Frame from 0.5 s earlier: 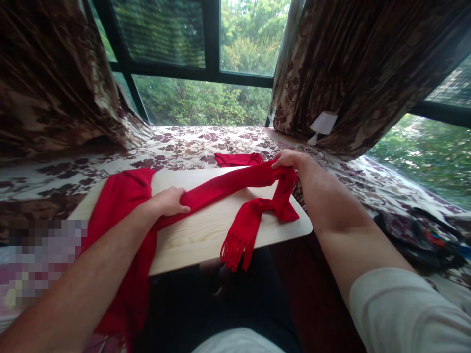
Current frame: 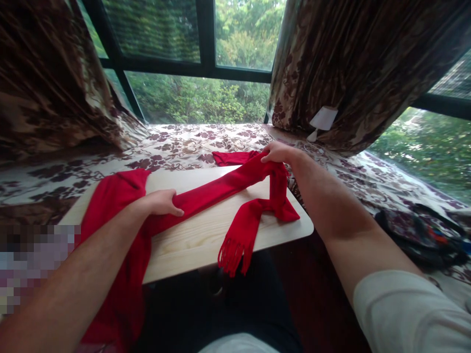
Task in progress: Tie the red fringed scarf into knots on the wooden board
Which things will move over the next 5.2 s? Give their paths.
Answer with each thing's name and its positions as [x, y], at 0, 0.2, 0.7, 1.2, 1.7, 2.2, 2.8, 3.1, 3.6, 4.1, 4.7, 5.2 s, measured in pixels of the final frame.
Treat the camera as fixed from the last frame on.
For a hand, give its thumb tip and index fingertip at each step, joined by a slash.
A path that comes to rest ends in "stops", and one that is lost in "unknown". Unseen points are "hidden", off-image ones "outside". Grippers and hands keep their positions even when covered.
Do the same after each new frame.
red fringed scarf: [235, 180] [236, 179] [234, 181] [226, 185] [225, 177] [223, 180] [222, 180] [223, 179] [233, 183] [236, 187] [236, 191] [233, 195]
left hand: [183, 213]/[176, 201] [179, 211]/[175, 205] [180, 227]/[182, 225] [192, 216]/[186, 217] [226, 201]/[225, 190] [207, 194]/[205, 182] [208, 198]/[200, 192] [208, 200]/[206, 197] [197, 224]/[191, 217] [187, 244]/[188, 227] [178, 238]/[178, 225] [177, 222]/[180, 221]
right hand: [261, 163]/[261, 160] [263, 160]/[263, 158] [263, 152]/[260, 148] [245, 146]/[242, 145] [238, 145]/[236, 143] [245, 148]/[243, 146] [248, 138]/[244, 135] [249, 137]/[246, 136] [259, 149]/[256, 145] [268, 148]/[267, 145] [273, 153]/[272, 151] [268, 166]/[269, 165]

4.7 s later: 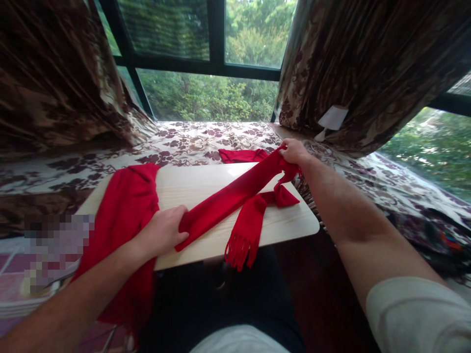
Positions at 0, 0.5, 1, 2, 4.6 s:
red fringed scarf: [243, 187] [240, 191] [237, 194] [234, 180] [236, 177]
left hand: [187, 230]/[187, 218] [187, 214]/[189, 213] [169, 208]/[163, 204] [169, 219]/[168, 222] unknown
right hand: [281, 151]/[280, 149] [275, 164]/[276, 163] [273, 175]/[271, 173] [285, 146]/[281, 147] [286, 164]/[288, 159]

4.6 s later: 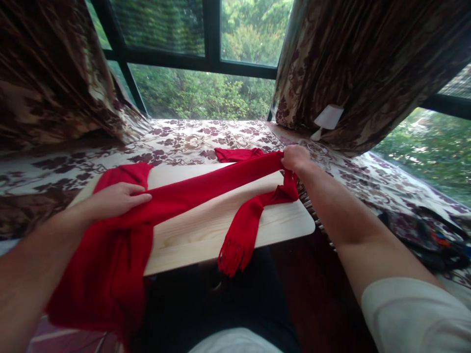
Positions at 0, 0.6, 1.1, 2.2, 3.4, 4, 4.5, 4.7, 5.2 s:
red fringed scarf: [232, 177] [230, 188] [231, 192] [225, 193] [221, 197] [198, 207] [208, 168] [214, 172] [218, 175]
right hand: [282, 164]/[284, 159] [270, 175]/[268, 171] [272, 171]/[271, 171] unknown

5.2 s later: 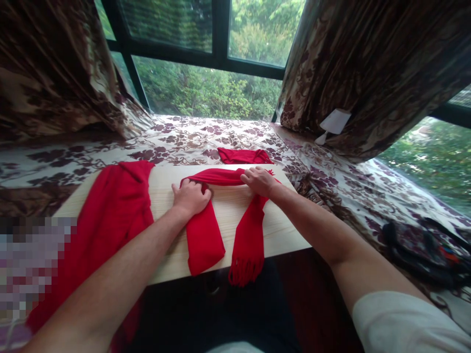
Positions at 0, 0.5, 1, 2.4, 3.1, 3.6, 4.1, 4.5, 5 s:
red fringed scarf: [223, 176] [230, 180] [236, 184] [236, 184] [240, 180] stops
left hand: [209, 190]/[204, 190] [206, 196]/[206, 191] [211, 200]/[214, 194] [206, 195]/[204, 191] [213, 197]/[211, 183] stops
right hand: [246, 180]/[244, 180] [256, 181]/[254, 181] [264, 179]/[262, 179] [271, 182]/[267, 176] [276, 172]/[274, 170] [270, 182]/[262, 170] [258, 202]/[258, 196] [295, 197]/[291, 195] [304, 194]/[301, 194]

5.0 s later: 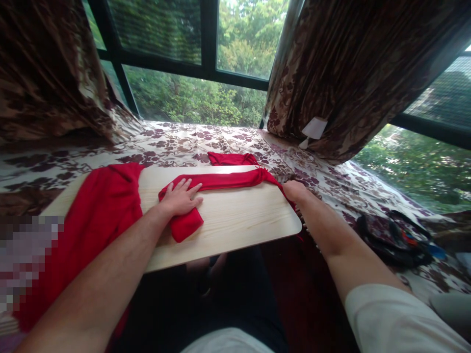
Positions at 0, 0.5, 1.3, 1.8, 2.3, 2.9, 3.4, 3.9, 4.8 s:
right hand: [286, 191]/[284, 191] [260, 180]/[259, 180] [261, 176]/[256, 171] [268, 171]/[264, 171] [272, 166]/[271, 166] [264, 174]/[265, 171] [233, 181]/[234, 174] [249, 184]/[253, 178] [255, 185]/[255, 181]

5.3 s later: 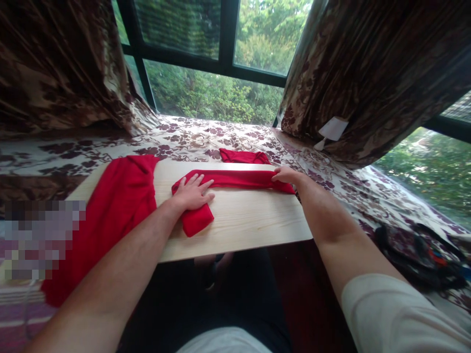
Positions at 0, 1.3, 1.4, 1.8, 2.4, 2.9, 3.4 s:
red fringed scarf: [235, 179] [226, 191] [225, 191] [212, 201] [203, 217] [199, 219] [195, 228]
left hand: [215, 194]/[213, 181] [202, 186]/[208, 180] [199, 183]/[206, 178] [211, 197]/[208, 192] [210, 197]/[206, 196] [206, 191]/[208, 189] [178, 209]/[177, 209]
right hand: [273, 181]/[272, 180] [194, 212]/[193, 206] [191, 215]/[192, 210] [206, 224]/[208, 204] outside/[151, 311] [215, 218]/[203, 214] [190, 221]/[188, 211]

